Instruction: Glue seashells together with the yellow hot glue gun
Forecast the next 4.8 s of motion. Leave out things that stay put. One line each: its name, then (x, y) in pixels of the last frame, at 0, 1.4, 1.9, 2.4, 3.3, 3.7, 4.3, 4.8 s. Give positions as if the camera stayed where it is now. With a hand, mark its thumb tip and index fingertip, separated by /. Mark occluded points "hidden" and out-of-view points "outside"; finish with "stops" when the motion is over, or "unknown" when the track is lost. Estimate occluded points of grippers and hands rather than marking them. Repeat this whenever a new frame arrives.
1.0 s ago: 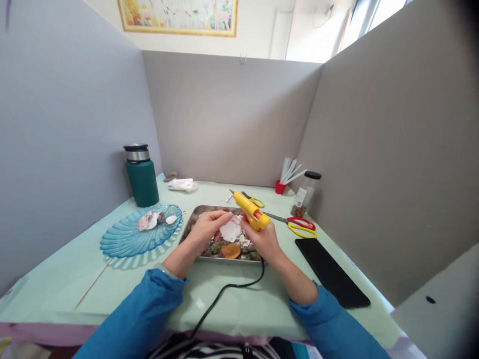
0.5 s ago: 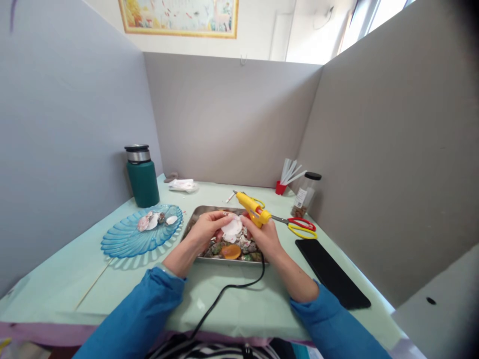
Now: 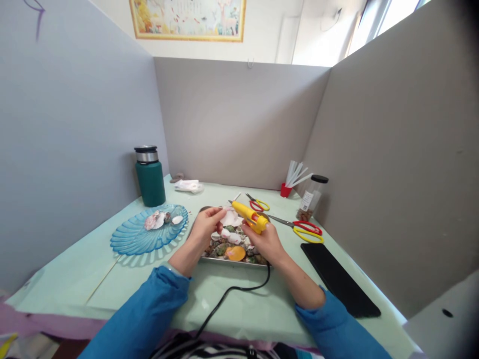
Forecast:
left hand: (230, 211)/(227, 214) (226, 206)/(224, 212) (226, 206)/(226, 212) (226, 207)/(225, 213) (224, 205)/(224, 210) (223, 204)/(221, 211) (226, 206)/(226, 212) (223, 204)/(221, 210)

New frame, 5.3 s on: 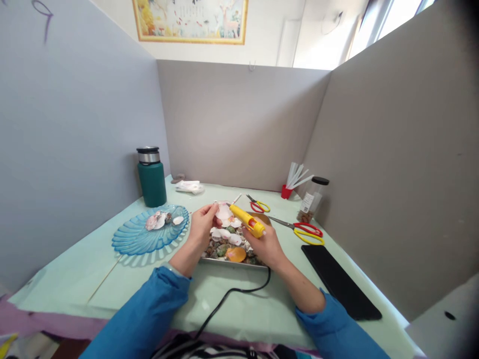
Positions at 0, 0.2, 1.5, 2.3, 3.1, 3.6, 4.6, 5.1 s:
yellow hot glue gun: (249, 222) (249, 222) (244, 235) (245, 243) stops
white and pink joined seashells: (224, 212) (224, 212) (222, 210) (237, 224) (237, 228) (236, 224) (239, 228) (237, 231)
left hand: (222, 204)/(221, 210) (223, 205)/(221, 210) (220, 204)/(219, 209) (235, 216)/(237, 216) (234, 216)/(237, 221) (234, 217)/(231, 222) (238, 220)/(239, 220) (237, 218)/(238, 224)
right hand: (245, 228)/(244, 228) (245, 228)/(244, 227) (245, 241)/(246, 232) (248, 222)/(247, 226) (246, 224)/(246, 230) (250, 221)/(248, 228) (247, 222)/(247, 224) (245, 226)/(244, 225)

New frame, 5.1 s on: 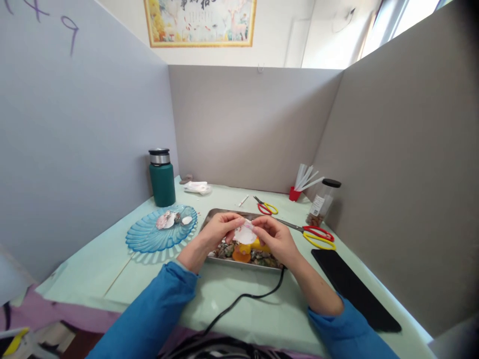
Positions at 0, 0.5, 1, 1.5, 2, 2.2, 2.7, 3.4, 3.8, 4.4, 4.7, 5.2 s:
left hand: (245, 220)/(246, 226) (245, 221)/(246, 225) (247, 226)/(248, 228) (246, 220)/(246, 224) (246, 227)/(243, 235) (246, 223)/(243, 232) (246, 223)/(246, 227) (245, 219)/(247, 226) (245, 220)/(246, 228) (250, 233)/(252, 220) (246, 225)/(252, 219) (245, 222)/(249, 221)
right hand: (253, 228)/(252, 227) (253, 227)/(251, 226) (254, 228)/(251, 228) (253, 227)/(252, 227) (252, 239)/(253, 237) (253, 233)/(253, 233) (256, 225)/(254, 225) (254, 228)/(253, 227) (253, 229)/(254, 230) (257, 220)/(255, 221) (257, 221)/(254, 221) (263, 218)/(255, 221)

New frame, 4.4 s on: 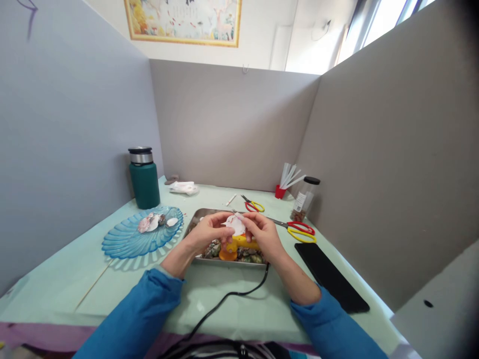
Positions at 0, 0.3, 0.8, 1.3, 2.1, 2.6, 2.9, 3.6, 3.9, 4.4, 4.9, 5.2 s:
yellow hot glue gun: (240, 242) (240, 242) (240, 242) (240, 242) (240, 242) (240, 242) (240, 242) (240, 242) (240, 242) (240, 242) (238, 239) (251, 206)
white and pink joined seashells: (235, 224) (235, 222) (232, 222) (231, 224) (228, 228) (228, 228) (228, 229) (228, 229) (228, 230) (228, 228) (213, 214) (212, 212)
left hand: (236, 232)/(239, 219) (232, 224)/(238, 217) (231, 221)/(235, 220) (235, 225)/(236, 219) (235, 224)/(239, 227) (236, 225)/(238, 228) (236, 225)/(238, 228) (234, 221)/(238, 226) (234, 222)/(237, 228) (234, 221)/(237, 224) (219, 207)/(219, 210) (219, 207)/(218, 210)
right hand: (243, 218)/(241, 219) (243, 219)/(240, 219) (249, 216)/(242, 219) (241, 223)/(242, 232) (238, 227)/(244, 238) (238, 228)/(244, 238) (238, 228)/(245, 238) (238, 227)/(244, 237) (238, 229)/(243, 239) (241, 225)/(244, 235) (243, 246)/(243, 238) (259, 211)/(256, 217)

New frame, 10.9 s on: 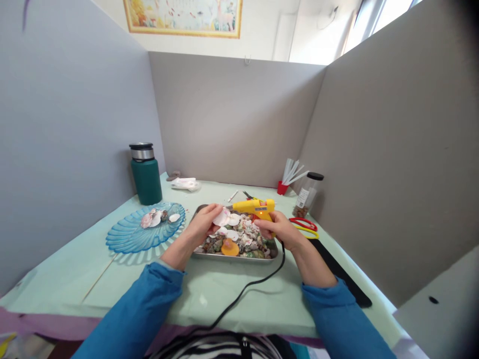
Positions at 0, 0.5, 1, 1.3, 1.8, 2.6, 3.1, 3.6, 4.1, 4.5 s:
yellow hot glue gun: (257, 208) (257, 209) (256, 209) (256, 209) (256, 209) (255, 209) (256, 208) (249, 223) (243, 235) (243, 238)
white and pink joined seashells: (221, 215) (219, 215) (220, 216) (223, 217) (224, 217) (223, 215) (223, 215) (219, 211) (227, 216) (232, 222)
left hand: (225, 206)/(223, 215) (224, 205)/(220, 214) (225, 205)/(221, 215) (226, 207)/(224, 215) (226, 208)/(224, 214) (224, 206)/(224, 213) (224, 206)/(223, 212) (220, 203)/(218, 209) (226, 207)/(229, 213) (231, 213)/(233, 218)
right hand: (254, 222)/(257, 225) (255, 222)/(259, 226) (254, 223)/(257, 226) (254, 222)/(255, 223) (253, 221)/(253, 221) (252, 223)/(253, 222) (252, 221)/(253, 220) (249, 230)/(247, 221) (245, 224)/(244, 222) (244, 221)/(244, 226)

